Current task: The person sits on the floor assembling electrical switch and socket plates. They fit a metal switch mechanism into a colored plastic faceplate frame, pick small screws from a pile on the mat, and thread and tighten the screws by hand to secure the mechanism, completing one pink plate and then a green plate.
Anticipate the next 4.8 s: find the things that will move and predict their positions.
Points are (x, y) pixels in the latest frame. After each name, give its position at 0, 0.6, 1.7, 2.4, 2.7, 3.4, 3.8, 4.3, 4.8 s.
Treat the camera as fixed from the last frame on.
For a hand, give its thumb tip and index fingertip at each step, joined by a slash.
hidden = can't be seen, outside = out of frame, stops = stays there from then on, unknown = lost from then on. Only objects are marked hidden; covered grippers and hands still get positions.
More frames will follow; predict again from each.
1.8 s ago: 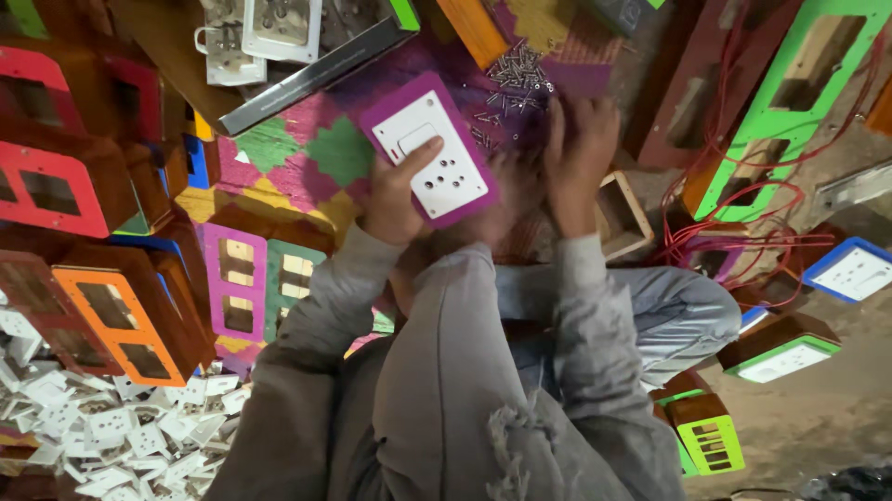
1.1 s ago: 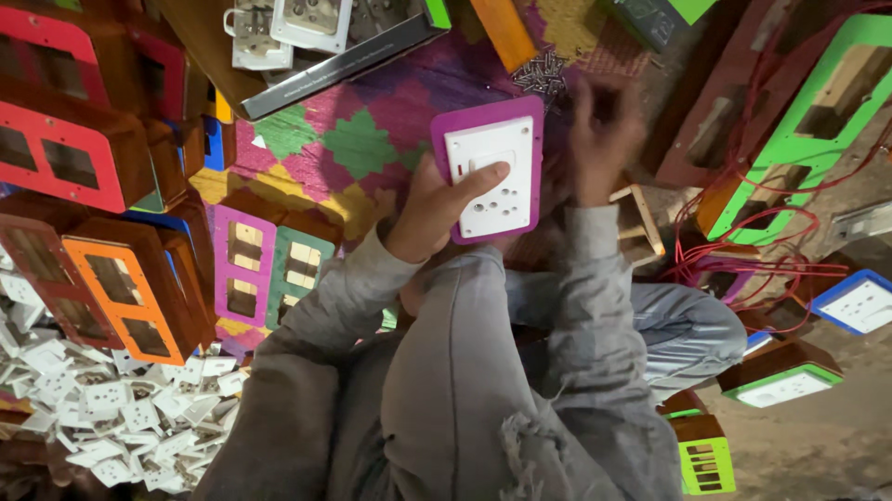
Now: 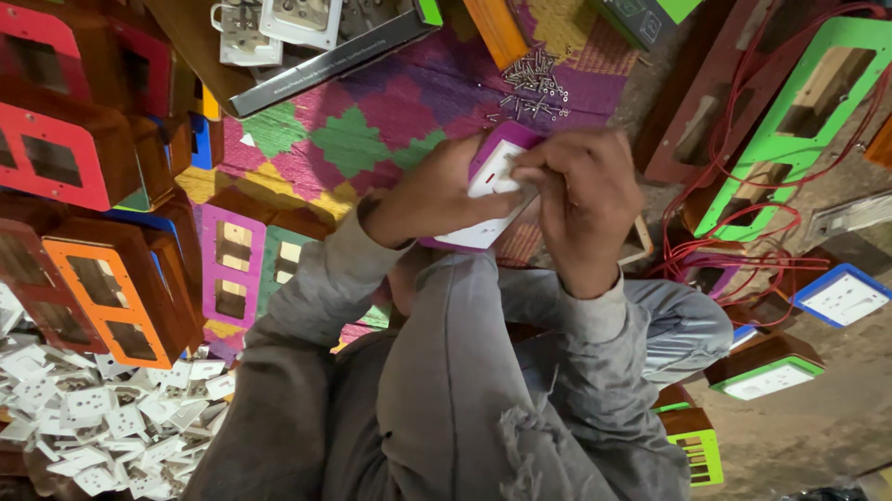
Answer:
pink faceplate with white switch socket: (488, 189) (498, 179) (499, 190) (486, 148) (452, 151) (475, 156) (480, 159) stops
left hand: (512, 205)/(521, 162) (513, 201)/(508, 157) (521, 239)/(553, 96) (495, 196)/(497, 103) (426, 135)/(482, 119) (438, 138)/(502, 132) (450, 138)/(500, 141) stops
right hand: (523, 166)/(530, 160) (507, 163)/(549, 136) (562, 153)/(563, 145) (619, 82)/(608, 69) (559, 27)/(569, 7) (582, 70)/(585, 74) (541, 138)/(551, 120) (532, 136)/(541, 122) (533, 138)/(548, 125)

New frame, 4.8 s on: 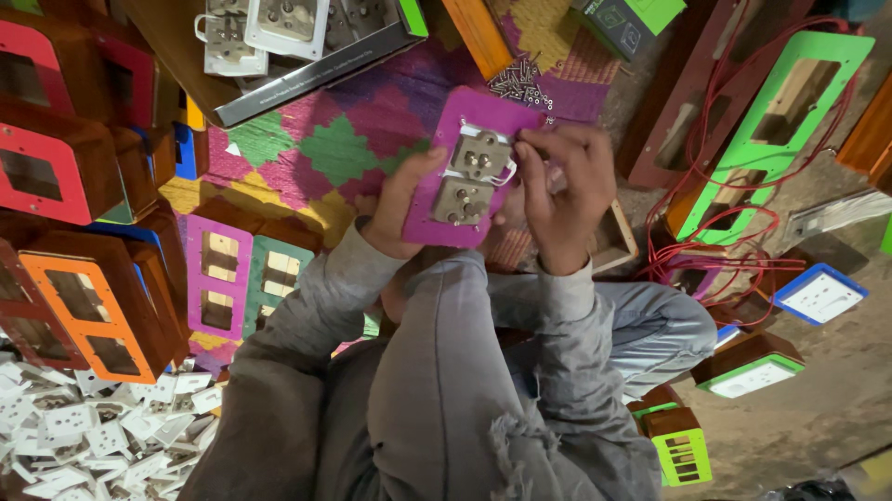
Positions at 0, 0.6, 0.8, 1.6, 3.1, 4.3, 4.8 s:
pink faceplate with white switch socket: (471, 167) (483, 169) (484, 170) (479, 166) (429, 145) (429, 131) (434, 141)
left hand: (438, 145)/(488, 147) (459, 148)/(508, 157) (447, 143)/(502, 148) (434, 147)/(487, 152) (461, 171)/(471, 142) (462, 149)/(446, 115) (467, 164)/(460, 128)
right hand: (520, 146)/(534, 134) (525, 138)/(545, 140) (532, 148)/(533, 125) (528, 160)/(547, 157) (513, 162)/(505, 153) (496, 180)/(509, 173) (485, 181)/(512, 167)

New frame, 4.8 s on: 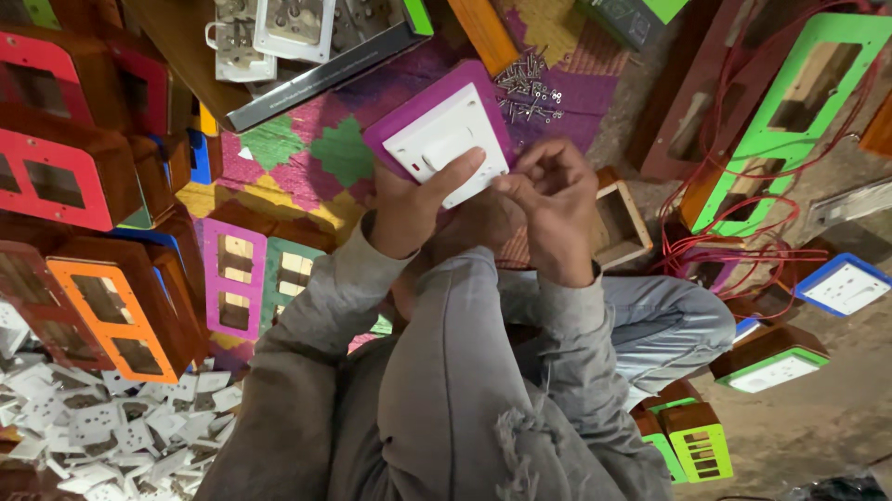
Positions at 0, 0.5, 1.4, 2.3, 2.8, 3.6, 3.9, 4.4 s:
pink faceplate with white switch socket: (442, 139) (443, 139) (437, 121) (480, 193) (456, 170) (469, 156) stops
left hand: (475, 161)/(467, 125) (480, 163)/(470, 130) (456, 138)/(447, 108) (481, 246)/(517, 164) (401, 129)/(489, 134) (433, 119)/(495, 113) (442, 125)/(497, 116) (446, 124)/(500, 114)
right hand: (494, 177)/(521, 163) (499, 177)/(529, 159) (518, 172)/(542, 138) (570, 147)/(554, 147) (564, 27)/(576, 16) (545, 123)/(562, 120) (548, 143)/(560, 136) (553, 119)/(568, 122)

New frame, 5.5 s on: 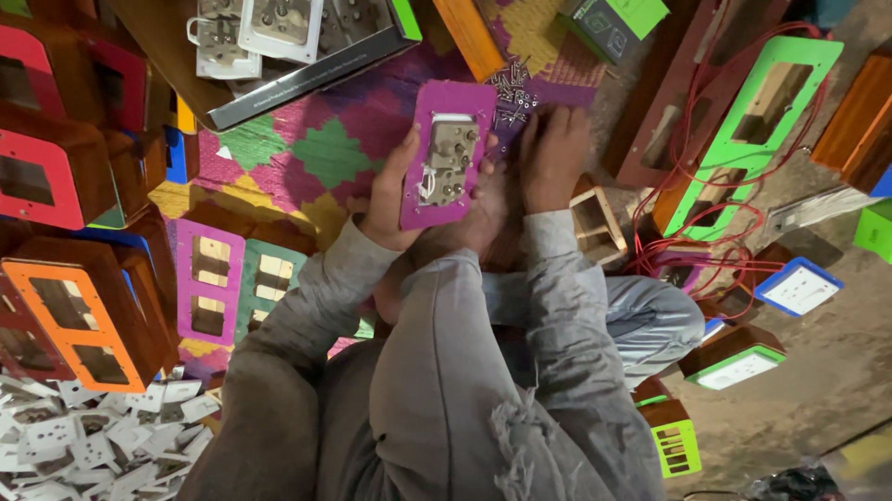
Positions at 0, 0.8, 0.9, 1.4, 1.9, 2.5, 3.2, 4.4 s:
pink faceplate with white switch socket: (447, 153) (448, 171) (461, 172) (467, 171) (468, 170) (472, 175) (474, 175) (506, 188)
left hand: (414, 117)/(482, 106) (402, 133)/(462, 129) (413, 135)/(471, 134) (430, 127)/(483, 134) (435, 140)/(491, 147) (434, 143)/(484, 147) (432, 140)/(487, 144) (490, 155)/(533, 148)
right hand: (527, 82)/(540, 79) (521, 152)/(527, 132) (521, 152)/(529, 133) (515, 152)/(524, 142) (520, 155)/(530, 141) (517, 156)/(525, 140) (519, 165)/(532, 145) (564, 146)/(563, 163)

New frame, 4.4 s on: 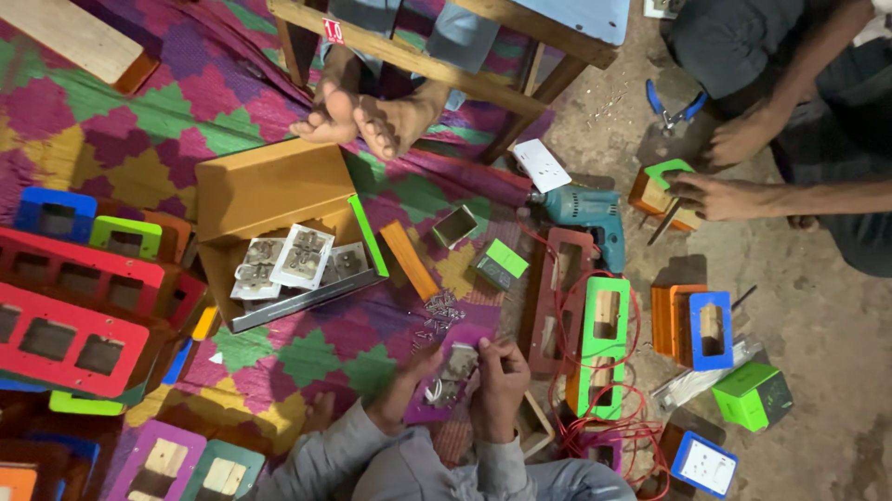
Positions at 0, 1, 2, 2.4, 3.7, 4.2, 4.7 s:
pink faceplate with white switch socket: (449, 374) (459, 369) (409, 363) (406, 356) (414, 354) (383, 353) (429, 363)
small open wooden box: (530, 424) (530, 424) (530, 424) (530, 424) (530, 424) (530, 424) (513, 409)
left hand: (435, 347)/(465, 343) (464, 393)/(469, 343) (385, 324)/(419, 327) (385, 306)/(414, 310) (424, 382)/(413, 312) (395, 387)/(379, 320) (423, 395)/(437, 331)
right hand: (486, 341)/(487, 354) (499, 344)/(480, 343) (447, 348)/(453, 334) (450, 340)/(456, 329) (484, 376)/(483, 371) (445, 344)/(456, 328) (511, 438)/(540, 412)

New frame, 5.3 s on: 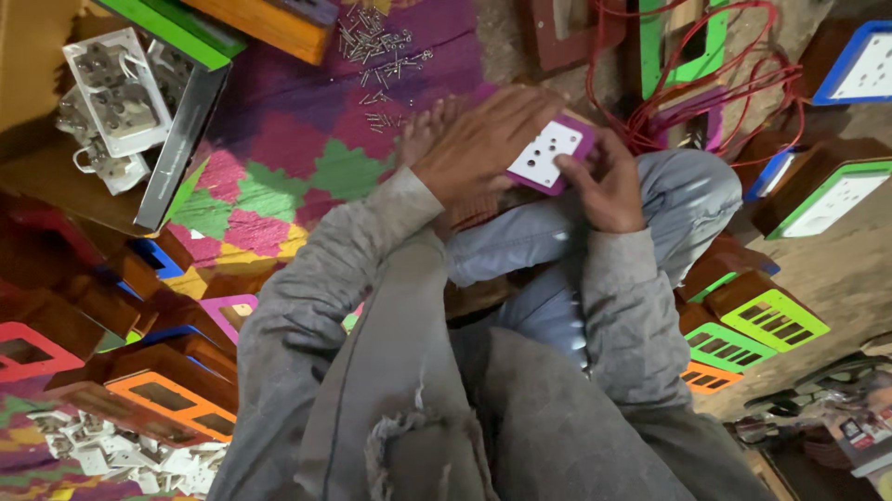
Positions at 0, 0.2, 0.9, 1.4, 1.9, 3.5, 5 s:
pink faceplate with white switch socket: (537, 146) (540, 131) (555, 152) (549, 129) (556, 138) hidden (886, 110)
small open wooden box: (564, 114) (549, 127) (527, 119) (535, 125) (550, 126) hidden (845, 110)
orange wooden box with dark blue faceplate: (272, 19) (272, 19) (272, 19) (272, 19) (272, 19) (272, 19) outside
left hand: (534, 173)/(579, 88) (500, 177)/(505, 53) (453, 181)/(442, 147) (400, 153)/(389, 138) (383, 143)/(378, 131) (391, 126)/(378, 116) outside
right hand: (558, 161)/(571, 129) (571, 160)/(587, 136) (564, 143)/(549, 120) (517, 160)/(548, 81) (526, 157)/(553, 84) (713, 123)/(743, 103) (499, 151)/(499, 133)

